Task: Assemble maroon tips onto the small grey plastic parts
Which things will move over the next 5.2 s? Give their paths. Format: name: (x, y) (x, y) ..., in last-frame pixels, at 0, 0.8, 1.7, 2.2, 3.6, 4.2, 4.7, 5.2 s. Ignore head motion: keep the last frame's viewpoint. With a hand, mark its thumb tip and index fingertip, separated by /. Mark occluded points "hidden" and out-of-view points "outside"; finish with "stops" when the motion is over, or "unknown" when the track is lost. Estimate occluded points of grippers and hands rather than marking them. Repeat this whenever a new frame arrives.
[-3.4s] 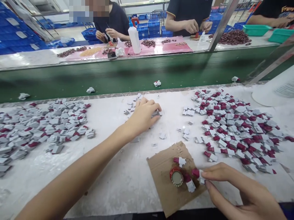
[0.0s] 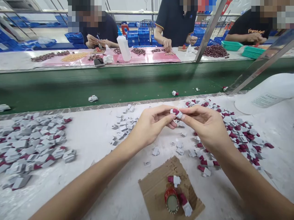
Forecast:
grey part with maroon tip: (178, 114) (153, 91) (20, 128) stops
grey part with maroon tip: (175, 94) (164, 93) (219, 178) (213, 189) (207, 206) outside outside outside
small grey plastic cap: hidden hidden hidden (166, 146) (163, 164) (161, 169) (164, 168) (169, 166)
left hand: (179, 115)/(183, 114) (155, 91)/(154, 93) (141, 113)/(140, 112) (172, 149)/(169, 141) (165, 170)/(166, 162) (167, 174)/(167, 166) (172, 174)/(168, 163) (178, 174)/(170, 164)
right hand: (177, 116)/(179, 112) (160, 93)/(161, 92) (217, 173)/(216, 170) (209, 183)/(201, 170) (204, 192)/(202, 185) (194, 213)/outside (192, 210)/(190, 219) (202, 190)/(204, 191)

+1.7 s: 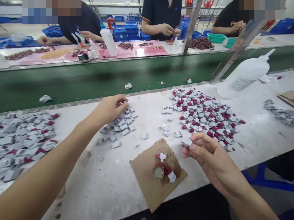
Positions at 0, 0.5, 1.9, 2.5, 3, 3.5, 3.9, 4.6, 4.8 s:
grey part with maroon tip: (187, 143) (182, 151) (175, 161) (161, 179) (160, 179) (168, 162) (167, 153) (135, 149) (97, 101)
small grey plastic cap: hidden (148, 128) (147, 144) (146, 149) (148, 147) (152, 144) (163, 145) (148, 139) hidden
left hand: (128, 104)/(127, 104) (153, 129)/(152, 124) (149, 148)/(151, 143) (150, 152)/(152, 146) (154, 150)/(152, 143) (158, 149)/(153, 143) (169, 149)/(168, 142) (154, 140)/(154, 136) (114, 105)/(113, 103)
right hand: (189, 143)/(190, 142) (184, 152)/(179, 144) (180, 160)/(179, 156) (173, 178)/(168, 182) (171, 176)/(168, 181) (177, 157)/(178, 158) (177, 145)/(176, 140) (155, 138)/(152, 135) (134, 101)/(131, 96)

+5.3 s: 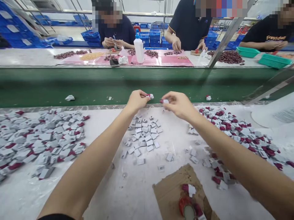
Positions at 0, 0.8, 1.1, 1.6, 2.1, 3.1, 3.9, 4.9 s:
grey part with maroon tip: (150, 97) (98, 117) stops
grey part with maroon tip: (164, 101) outside outside outside outside (227, 212) (150, 97) (158, 109)
grey part with maroon tip: (209, 98) (209, 98) (209, 98) (209, 98) (209, 98) (209, 98) (150, 97) (206, 191)
small grey plastic cap: hidden hidden (182, 158) (178, 174) (186, 179) (203, 186) hidden hidden
left hand: (150, 99)/(147, 97) (158, 134)/(158, 133) (186, 155)/(183, 148) (182, 178)/(179, 175) (200, 191)/(189, 178) (221, 209)/(204, 188) (154, 99)/(148, 99) (158, 119)/(157, 117)
right hand: (162, 105)/(160, 102) outside/(219, 217) outside outside (218, 219)/(214, 212) (213, 193)/(209, 182) (152, 93)/(153, 94) (227, 213)/(220, 204)

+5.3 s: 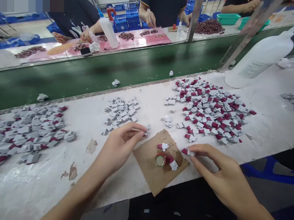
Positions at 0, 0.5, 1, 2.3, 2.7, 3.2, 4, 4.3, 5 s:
grey part with maroon tip: (188, 152) (183, 151) (162, 168) (149, 154) (104, 146) (101, 74) (81, 85) stops
grey part with maroon tip: (171, 73) (171, 73) (171, 73) (171, 73) (171, 73) (122, 79) hidden hidden (185, 119)
small grey plastic cap: (145, 133) (144, 152) (148, 150) (164, 143) (150, 137) hidden hidden hidden hidden
left hand: (145, 132)/(147, 133) (142, 153)/(145, 152) (148, 152)/(151, 150) (169, 147)/(170, 143) (157, 139)/(157, 136) (115, 84)/(112, 82) (134, 97)/(131, 98) (136, 92)/(137, 91) (157, 113)/(155, 116)
right hand: (193, 156)/(189, 154) (193, 155)/(187, 152) (179, 165)/(173, 166) (174, 145)/(172, 142) (156, 136)/(152, 135) (118, 80)/(121, 76) (177, 73)/(180, 73) (191, 96)/(188, 99) (179, 119)/(179, 118)

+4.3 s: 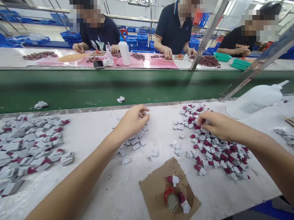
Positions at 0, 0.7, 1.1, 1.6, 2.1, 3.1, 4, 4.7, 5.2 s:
grey part with maroon tip: hidden (209, 159) (205, 181) (202, 193) (191, 216) (204, 184) (156, 106) (134, 107) (134, 107)
grey part with maroon tip: hidden (223, 109) (223, 109) (223, 109) (223, 109) (223, 109) (176, 100) (190, 153) (208, 193)
small grey plastic cap: hidden (175, 151) (166, 155) (166, 168) (168, 169) (187, 168) hidden hidden hidden
left hand: (150, 115)/(150, 113) (178, 146)/(172, 146) (174, 160)/(168, 153) (174, 171)/(167, 166) (176, 175)/(168, 169) (199, 178)/(191, 166) (153, 107)/(153, 106) (145, 129)/(145, 126) (140, 125)/(138, 127)
right hand: (201, 124)/(199, 127) (201, 156)/(197, 152) (203, 179)/(198, 163) (203, 191)/(199, 188) (192, 209)/(187, 214) (204, 171)/(204, 168) (178, 102)/(176, 100) (193, 157)/(194, 155) (214, 199)/(210, 197)

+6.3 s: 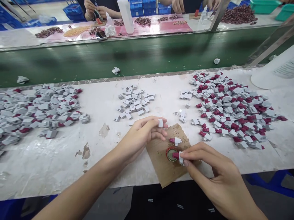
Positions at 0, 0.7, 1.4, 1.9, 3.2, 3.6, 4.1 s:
grey part with maroon tip: (179, 156) (205, 124) (191, 124) (161, 62) (135, 61) stops
grey part with maroon tip: (217, 61) (217, 61) (217, 61) (217, 61) (191, 148) (182, 157) (179, 156)
small grey plastic cap: (161, 123) (183, 121) (184, 126) hidden hidden hidden hidden
small grey plastic cap: hidden hidden hidden hidden (161, 105) (167, 121) (168, 123)
left hand: (163, 119)/(168, 124) (192, 130)/(186, 121) (192, 131)/(188, 127) (162, 72)/(160, 69) (163, 109)/(162, 106) (171, 122)/(167, 120) (174, 127)/(171, 122)
right hand: (185, 160)/(180, 161) (205, 127)/(206, 122) (194, 128)/(192, 123) (190, 66)/(188, 62) (196, 153)/(191, 151) (189, 159)/(185, 160) (186, 159)/(179, 161)

